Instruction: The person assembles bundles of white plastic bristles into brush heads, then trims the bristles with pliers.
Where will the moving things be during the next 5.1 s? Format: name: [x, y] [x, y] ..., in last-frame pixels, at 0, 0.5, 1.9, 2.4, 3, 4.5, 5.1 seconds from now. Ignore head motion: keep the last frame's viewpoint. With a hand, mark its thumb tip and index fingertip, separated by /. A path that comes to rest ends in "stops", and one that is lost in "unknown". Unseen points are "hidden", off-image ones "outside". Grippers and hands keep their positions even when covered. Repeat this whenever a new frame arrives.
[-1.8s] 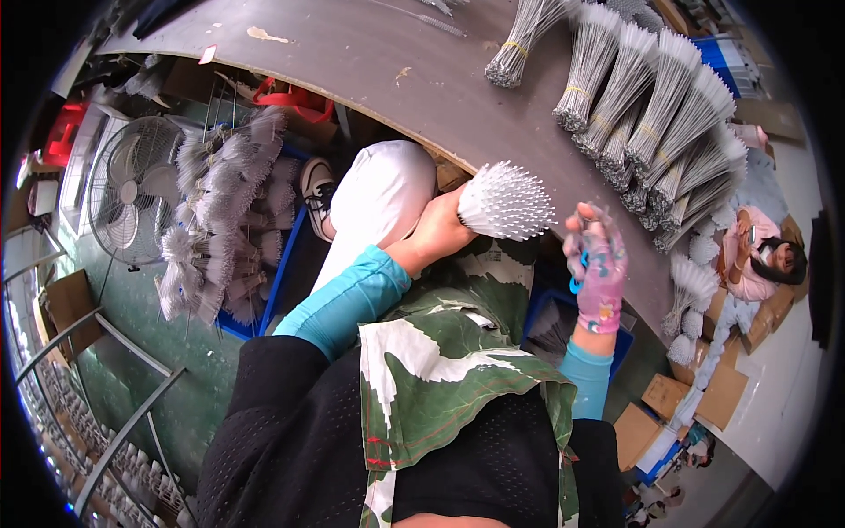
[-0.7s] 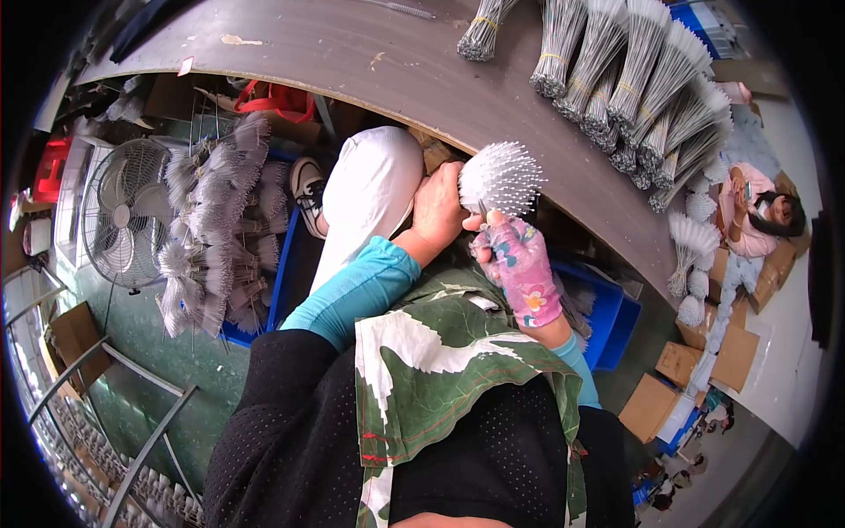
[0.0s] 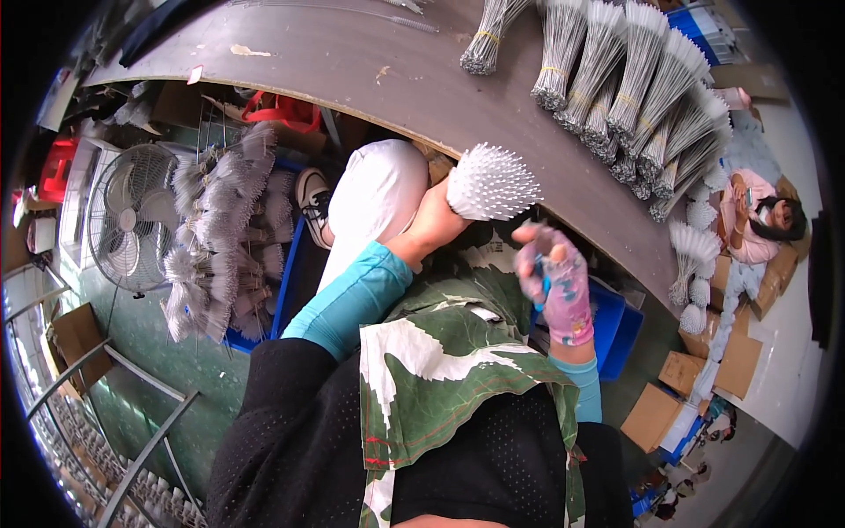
bundle of white bristle brushes: [491, 183] [503, 214] [487, 192] stops
blue-handled snips: [543, 273] hidden [527, 213] [518, 216] [522, 216] [497, 235] [524, 222]
left hand: [483, 204]/[482, 177] [495, 253]/[499, 193] [480, 204]/[474, 179] [480, 205]/[469, 183] [480, 204]/[470, 181] [471, 202]/[461, 183] [478, 207]/[466, 184]
right hand: [555, 247]/[524, 235] [496, 253]/[519, 202] [528, 211]/[536, 221] [528, 219]/[526, 213] [516, 213]/[538, 233] [499, 222]/[502, 251] [517, 221]/[530, 244]

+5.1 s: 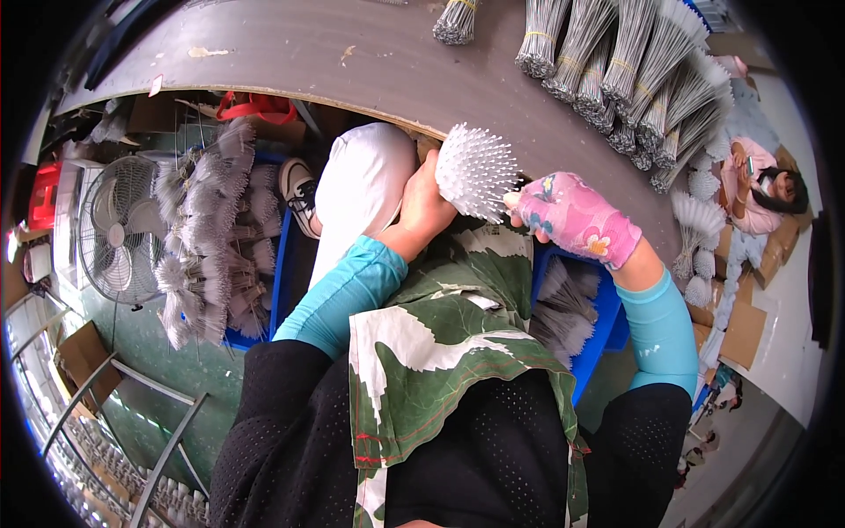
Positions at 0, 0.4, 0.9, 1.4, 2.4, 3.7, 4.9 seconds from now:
blue-handled snips: [516, 201] [514, 196] [536, 193] [522, 173] [534, 199] [528, 187] [526, 178]
left hand: [468, 184]/[453, 161] [467, 184]/[452, 160] [472, 186]/[470, 160] [479, 193]/[494, 159] [446, 168]/[463, 154] [443, 159]/[470, 149] [474, 181]/[472, 152]
right hand: [509, 200]/[525, 223] [504, 194]/[520, 220] [546, 186]/[536, 215] [471, 202]/[506, 129] [546, 191]/[527, 206] [536, 186]/[550, 198] [531, 177]/[560, 176]

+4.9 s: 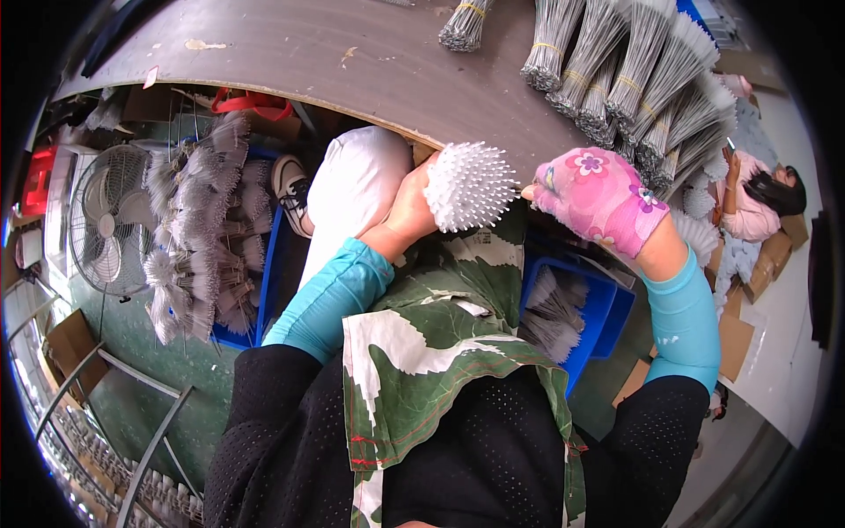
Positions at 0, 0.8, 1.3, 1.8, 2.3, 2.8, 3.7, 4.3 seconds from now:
blue-handled snips: [524, 193] [529, 200] [524, 200] [512, 207] [516, 200] [514, 196] [513, 198] [516, 203]
right hand: [530, 192]/[558, 193] [531, 192]/[544, 217] [531, 195]/[530, 222] [510, 210]/[520, 225] [514, 196]/[521, 225] [509, 191]/[511, 216] [513, 193]/[541, 209] [521, 205]/[537, 207]

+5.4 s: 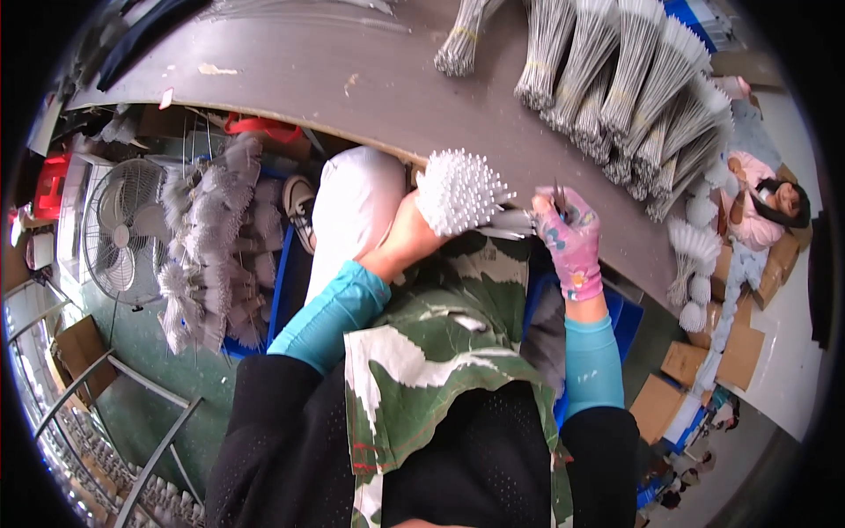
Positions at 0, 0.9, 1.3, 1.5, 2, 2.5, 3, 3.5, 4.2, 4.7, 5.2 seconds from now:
bundle of white bristle brushes: [461, 193] [473, 231] [470, 316] [464, 341] [474, 352] [474, 352] [474, 352] [474, 352] [474, 352] [472, 347] [466, 343]
blue-handled snips: [560, 206] [545, 240] [525, 271] [521, 278] [530, 289] [512, 290] [515, 293] [533, 300] [522, 295] [530, 270] [520, 270]
left hand: [463, 211]/[471, 189] [475, 261]/[481, 226] [433, 326]/[454, 258] [428, 267]/[446, 265] [486, 272]/[494, 269] [486, 277]/[498, 270] [482, 276]/[490, 271] [493, 279]/[500, 273] [490, 280]/[497, 275] [491, 276]/[500, 267] [492, 270]/[499, 256]
right hand: [537, 203]/[535, 199] [505, 251]/[520, 223] [492, 280]/[496, 255] [488, 283]/[484, 264] [534, 279]/[517, 270] [512, 282]/[491, 287] [516, 288]/[494, 296] [535, 292]/[518, 305] [522, 290]/[503, 300] [503, 277]/[502, 252] [490, 268]/[490, 256]

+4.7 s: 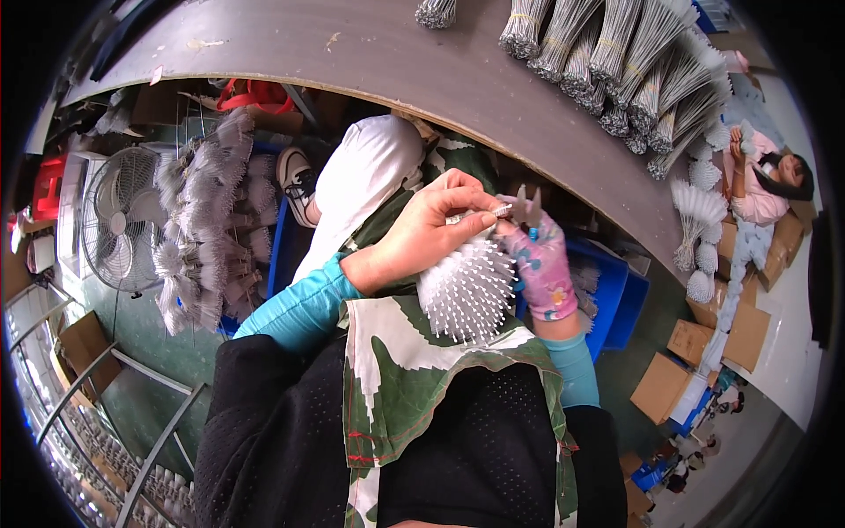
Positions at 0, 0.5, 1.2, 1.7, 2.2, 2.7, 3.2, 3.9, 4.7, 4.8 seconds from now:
bundle of white bristle brushes: [466, 286] [459, 281] [454, 281] [459, 274] [466, 206] [492, 135] [456, 141] [456, 162] stops
blue-handled snips: [528, 216] [517, 217] [514, 229] [528, 224] [525, 186] [541, 175] [501, 192] [539, 209] [516, 173] [516, 168]
left hand: [486, 222]/[496, 213] [486, 210]/[492, 195] [449, 161]/[449, 155] [403, 239]/[429, 202] [452, 250]/[463, 189] [473, 204]/[468, 149] [466, 180]/[472, 155] [458, 171]/[463, 150] stops
right hand: [500, 224]/[497, 199] [485, 214]/[485, 203] [485, 225]/[482, 215] [501, 216]/[495, 204] [507, 178]/[502, 168] [493, 164]/[511, 139] [455, 207]/[492, 151] [558, 181]/[510, 197] [525, 162]/[518, 185] [524, 160]/[519, 183]

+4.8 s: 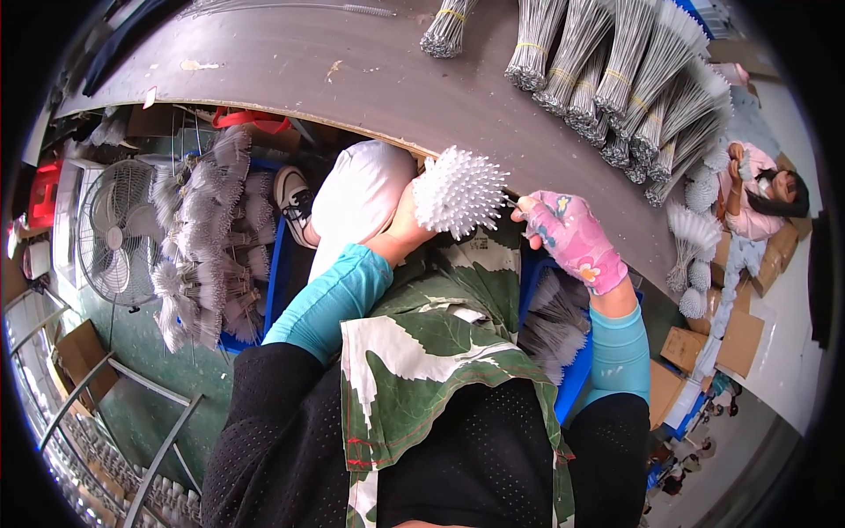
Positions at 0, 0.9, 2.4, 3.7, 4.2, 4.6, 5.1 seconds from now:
blue-handled snips: [516, 206] [517, 197] [510, 185] [513, 199] [511, 201] [518, 199] [513, 215]
right hand: [525, 200]/[518, 220] [523, 195]/[538, 208] [510, 187]/[540, 189] [513, 197]/[543, 218] [509, 198]/[541, 214] [524, 196]/[530, 214] [524, 204]/[511, 238]

